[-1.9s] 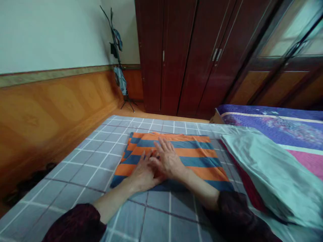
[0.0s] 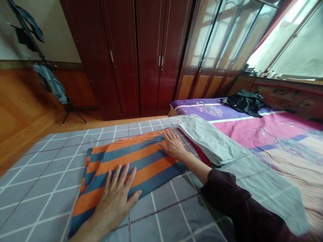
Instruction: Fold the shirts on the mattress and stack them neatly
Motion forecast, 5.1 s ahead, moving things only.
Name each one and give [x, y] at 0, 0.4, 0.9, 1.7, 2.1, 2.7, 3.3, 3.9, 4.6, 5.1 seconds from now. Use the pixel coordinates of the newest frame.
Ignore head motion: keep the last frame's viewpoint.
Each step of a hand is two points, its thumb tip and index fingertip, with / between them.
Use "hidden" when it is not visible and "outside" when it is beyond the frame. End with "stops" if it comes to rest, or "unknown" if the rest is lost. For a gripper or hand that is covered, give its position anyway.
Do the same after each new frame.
orange and blue striped shirt: [130, 169] [130, 169] [130, 169] [130, 169] [131, 171] [106, 180] [108, 174] [114, 174] [111, 175] [125, 188]
left hand: [139, 191]/[136, 170] [139, 191]/[136, 169] [138, 191]/[133, 168] [106, 165]/[97, 155] [93, 158]/[88, 154] [79, 156]/[83, 155] [92, 165]/[93, 151] [89, 162]/[91, 151] [92, 164]/[91, 153] [112, 173]/[121, 160]
right hand: [160, 146]/[163, 134] [174, 161]/[175, 149] [149, 181]/[146, 164] [175, 148]/[180, 146] [181, 155]/[189, 158] [128, 152]/[126, 155] [80, 204]/[77, 204] [78, 218]/[75, 221] [143, 185]/[139, 191] [169, 192]/[157, 193]

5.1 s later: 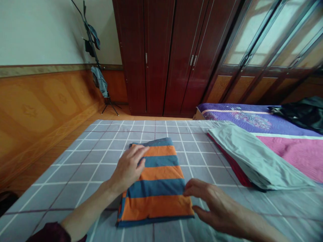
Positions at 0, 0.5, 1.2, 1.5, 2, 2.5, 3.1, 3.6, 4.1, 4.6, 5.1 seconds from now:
orange and blue striped shirt: [155, 179] [154, 172] [154, 177] stops
left hand: [144, 162]/[151, 153] [179, 224]/[181, 222] [129, 147]/[128, 151] [131, 148]/[129, 152] [156, 166]/[154, 145] [155, 176]/[146, 152] [155, 181]/[147, 153] [147, 175]/[149, 157] [143, 169]/[148, 156] [145, 176]/[147, 157] [167, 209]/[169, 177]
right hand: [198, 198]/[184, 194] [168, 145]/[171, 144] [163, 150]/[165, 141] [163, 151]/[164, 141] [155, 159]/[152, 146] [163, 150]/[168, 139] [159, 156]/[162, 141] [149, 171]/[151, 151] outside/[133, 196] outside/[158, 203] [171, 195]/[167, 171]

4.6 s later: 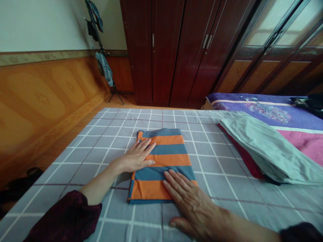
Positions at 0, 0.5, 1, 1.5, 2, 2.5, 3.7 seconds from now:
left hand: [153, 162]/[155, 144] [175, 193]/[178, 164] [146, 192]/[158, 190] [138, 189]/[141, 201] [141, 193]/[138, 204] [139, 185]/[128, 195] [163, 156]/[164, 136]
right hand: [175, 227]/[167, 187] [179, 181]/[176, 159] [175, 181]/[172, 158] [175, 180]/[172, 158] [174, 187]/[169, 162] [172, 179]/[173, 156] [177, 175]/[180, 150]

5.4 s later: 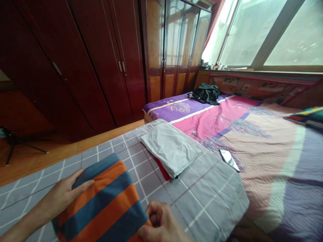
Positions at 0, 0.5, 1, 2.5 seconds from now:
orange and blue striped shirt: [101, 203] [171, 143] [171, 148] [170, 149]
left hand: [93, 179]/[92, 171] [159, 111]/[155, 113] [160, 134]/[156, 133] [176, 138]/[174, 130]
right hand: [132, 237]/[146, 225] [205, 144]/[204, 145] [196, 144]/[196, 144] [165, 164]/[172, 148]

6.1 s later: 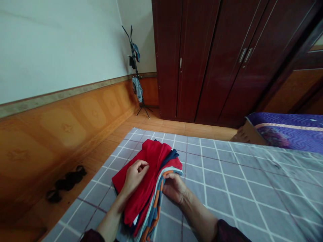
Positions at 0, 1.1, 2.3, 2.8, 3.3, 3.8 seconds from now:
orange and blue striped shirt: [156, 205] hidden [159, 207] [158, 213] [158, 210] [160, 204]
pale grey-green shirt: [154, 198] hidden [151, 202] [149, 203] [149, 201] [149, 199]
red shirt: [171, 165] hidden [169, 166] [160, 175] [162, 173] [163, 170]
navy blue shirt: [167, 160] hidden [170, 160] [147, 181] [149, 179] [151, 186]
red shirt with white trim: [141, 178] [147, 179] [142, 171] [140, 176] [139, 180] [138, 183]
left hand: [147, 166]/[149, 166] [164, 145]/[163, 147] [127, 129]/[122, 129] unknown

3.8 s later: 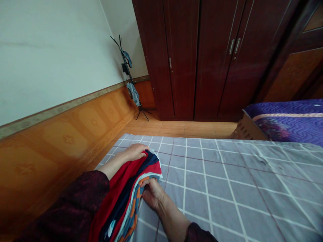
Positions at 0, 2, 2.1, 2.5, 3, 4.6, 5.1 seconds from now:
orange and blue striped shirt: [133, 210] [129, 219] [132, 217] [133, 211] [134, 209] [133, 213] [132, 213]
pale grey-green shirt: [129, 205] [125, 215] [126, 214] [128, 208] [129, 206] [127, 189] [132, 182]
red shirt: [145, 174] [123, 190] [139, 172] [149, 168] [149, 167] hidden hidden
navy blue shirt: [126, 192] hidden [112, 202] [119, 204] [122, 203] hidden [106, 183]
red shirt with white trim: [115, 190] hidden [77, 217] [107, 200] [109, 198] hidden [76, 200]

